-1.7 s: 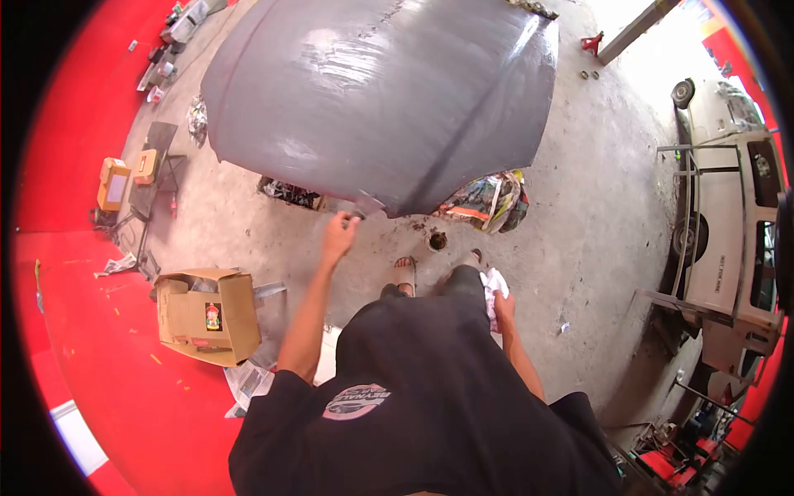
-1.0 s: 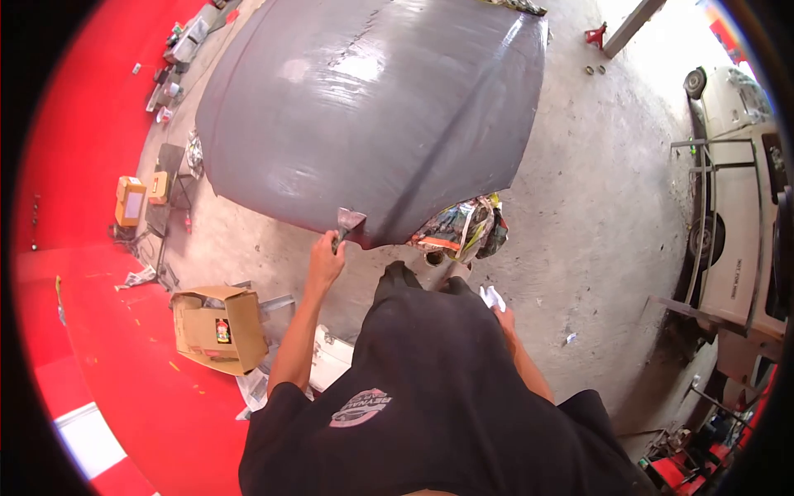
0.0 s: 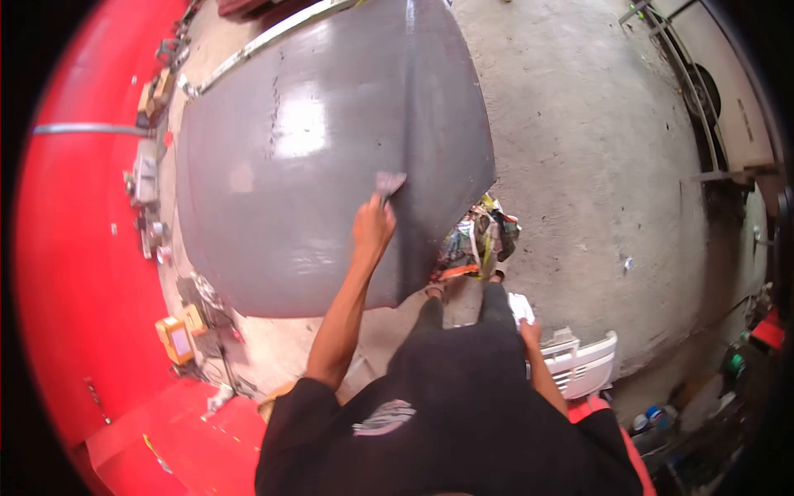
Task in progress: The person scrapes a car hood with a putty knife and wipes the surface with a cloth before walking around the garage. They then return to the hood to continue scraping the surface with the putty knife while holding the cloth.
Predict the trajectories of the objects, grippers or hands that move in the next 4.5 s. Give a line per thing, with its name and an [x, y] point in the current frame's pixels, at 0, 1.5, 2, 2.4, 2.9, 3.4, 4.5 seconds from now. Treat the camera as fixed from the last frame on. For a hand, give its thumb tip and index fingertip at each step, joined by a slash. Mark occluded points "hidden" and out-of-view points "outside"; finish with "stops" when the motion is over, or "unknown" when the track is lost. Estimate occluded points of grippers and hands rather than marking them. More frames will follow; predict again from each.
metal putty knife: [387, 188] [361, 248] [358, 181] [348, 194] [344, 222] [331, 245] [325, 293]
white cloth: [521, 309] [505, 317] [504, 324] [497, 323] [491, 344] [489, 339] [479, 314]
left hand: [386, 208]/[381, 205] [361, 267]/[356, 255] [358, 195]/[352, 190] [346, 205]/[341, 201] [344, 234]/[338, 225] [333, 254]/[328, 246] [331, 308]/[321, 300]
right hand: [523, 317]/[527, 319] [506, 326]/[509, 330] [502, 333]/[506, 336] [493, 332]/[498, 336] [485, 351]/[491, 356] [485, 347]/[491, 353] [481, 327]/[488, 332]

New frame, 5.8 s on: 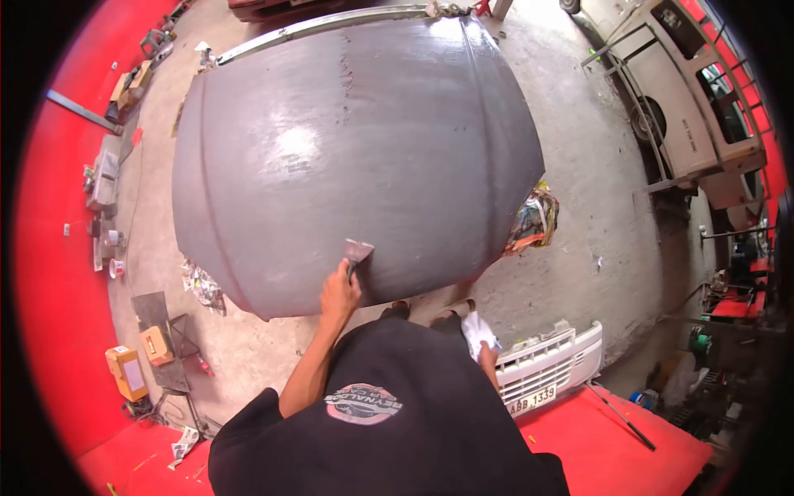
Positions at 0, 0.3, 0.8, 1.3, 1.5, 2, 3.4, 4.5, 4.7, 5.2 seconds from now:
metal putty knife: [355, 257] [346, 179] [323, 163] [380, 189] [358, 208] [429, 251] [481, 261] [495, 167] [501, 191] [501, 148]
white cloth: [479, 332] [477, 339] [482, 347] [493, 335] [514, 322] [507, 332] [538, 319] [582, 279] [605, 252] [592, 214]
left hand: [353, 276]/[347, 264] [340, 187]/[338, 181] [322, 178]/[316, 172] [372, 207]/[370, 202] [346, 216]/[347, 206] [417, 251]/[419, 239] [481, 279]/[473, 264] [499, 180]/[486, 171] [505, 205]/[494, 196] [508, 160]/[496, 155]
right hand: [481, 341]/[492, 346] [485, 339]/[485, 346] [489, 352]/[487, 358] [512, 332]/[510, 338] [526, 328]/[528, 332] [523, 334]/[521, 340] [551, 319]/[550, 323] [592, 275]/[591, 278] [619, 247]/[617, 252] [599, 206]/[595, 210]

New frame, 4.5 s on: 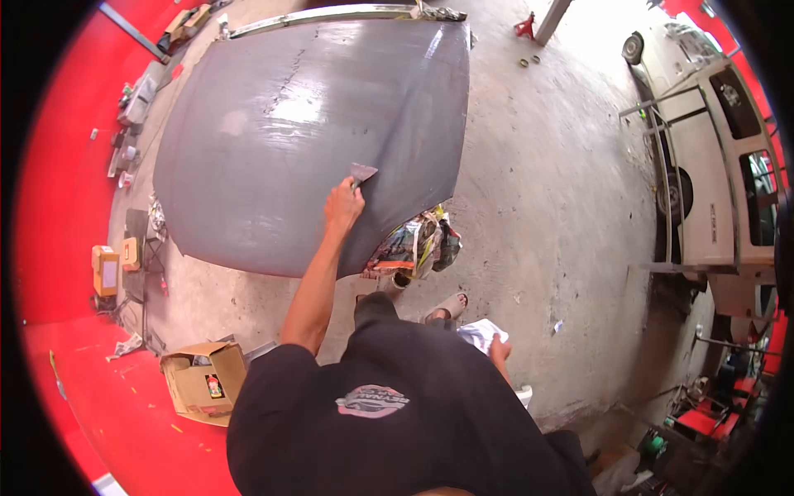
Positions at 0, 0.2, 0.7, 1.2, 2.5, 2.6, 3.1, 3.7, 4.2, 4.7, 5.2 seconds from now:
metal putty knife: [359, 176] [355, 202] [372, 158] [384, 181] [403, 212] [390, 234] [370, 310] hidden hidden [498, 256] [538, 125]
white cloth: [483, 335] [524, 315] [523, 266] [538, 235] [569, 235] [571, 235] [520, 210] [517, 213] [530, 211] [566, 188] [631, 271]
left hand: [356, 190]/[348, 179] [353, 217]/[346, 205] [373, 170]/[365, 163] [389, 197]/[375, 193] [423, 224]/[421, 228] [412, 238]/[413, 245] [396, 306]/[395, 316] [451, 319]/[447, 319] [462, 315]/[460, 319] [508, 257]/[505, 270] [537, 130]/[533, 125]
right hand: [495, 334]/[497, 338] [543, 316]/[543, 321] [535, 260]/[532, 263] [556, 239]/[556, 244] [571, 235]/[571, 240] [563, 231]/[563, 236] [536, 196]/[534, 199] [531, 193]/[524, 198] [540, 193]/[531, 198] [578, 181]/[577, 183] [641, 273]/[649, 275]

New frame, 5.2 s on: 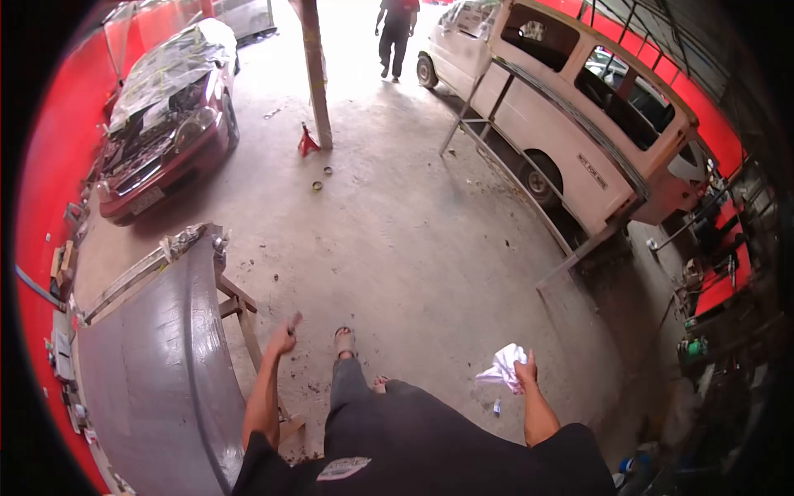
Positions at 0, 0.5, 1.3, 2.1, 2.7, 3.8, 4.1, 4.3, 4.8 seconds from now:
metal putty knife: [293, 325] [290, 322] [271, 317] [219, 206] [179, 171] [93, 239] [74, 261] [64, 278] [51, 336]
white cloth: [504, 367] [515, 423] [437, 244] [334, 173] [225, 165] [120, 202] [88, 226] [72, 247] [67, 287]
left hand: [293, 335]/[290, 326] [293, 330]/[287, 311] [275, 322]/[276, 321] [221, 199]/[224, 200] [181, 168]/[182, 170] [94, 236]/[95, 237] [75, 257]/[76, 257] [63, 277]/[64, 276] [50, 331]/[53, 337]
right hand: [516, 363]/[532, 350] [529, 402]/[543, 399] [433, 231]/[438, 229] [323, 156]/[325, 158] [224, 155]/[226, 158] [116, 198]/[117, 200] [82, 225]/[86, 226] [68, 247]/[70, 247] [64, 278]/[65, 280]

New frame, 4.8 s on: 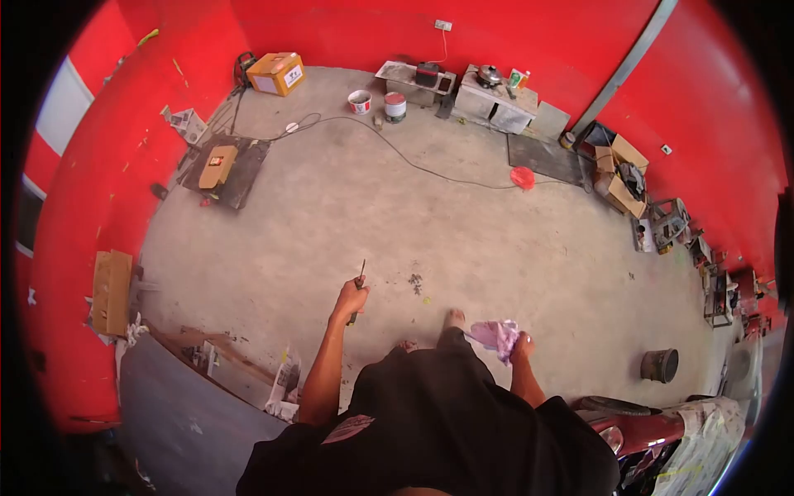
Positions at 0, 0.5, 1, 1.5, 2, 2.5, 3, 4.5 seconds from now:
metal putty knife: [360, 279] [327, 249] [304, 180] [291, 130] [294, 122] [293, 122] [300, 124] [261, 198]
white cloth: [495, 337] [470, 219] [407, 92] [400, 91] [393, 90] [395, 92] [398, 95] [243, 147]
left hand: [367, 289]/[362, 277] [336, 252]/[338, 259] [319, 169]/[318, 176] [297, 126]/[299, 132] [300, 120]/[302, 125] [300, 120]/[301, 126] [306, 119]/[307, 125] [266, 191]/[271, 190]
right hand: [522, 332]/[518, 332] [476, 200]/[475, 210] [422, 88]/[423, 91] [408, 100]/[414, 108] [399, 83]/[402, 89] [397, 94]/[401, 102] [398, 85]/[410, 85] [238, 136]/[241, 139]

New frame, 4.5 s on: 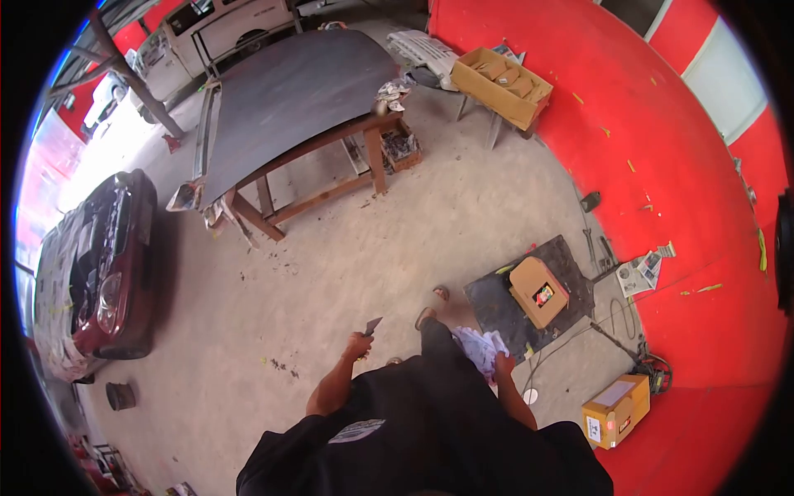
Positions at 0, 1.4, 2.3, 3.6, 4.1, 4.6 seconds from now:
metal putty knife: [371, 327] [454, 80] [383, 26] [301, 57] [292, 41] [294, 28]
white cloth: [480, 348] [506, 98] [421, 23] [332, 30] stops
left hand: [371, 338]/[370, 344] [454, 83]/[449, 86] [388, 29]/[385, 31] [304, 55]/[301, 58] [294, 41]/[291, 43] [296, 28]/[293, 31]
right hand: [500, 352]/[498, 351] [511, 90]/[502, 90] [422, 18]/[418, 21] [318, 33]/[318, 31] stops

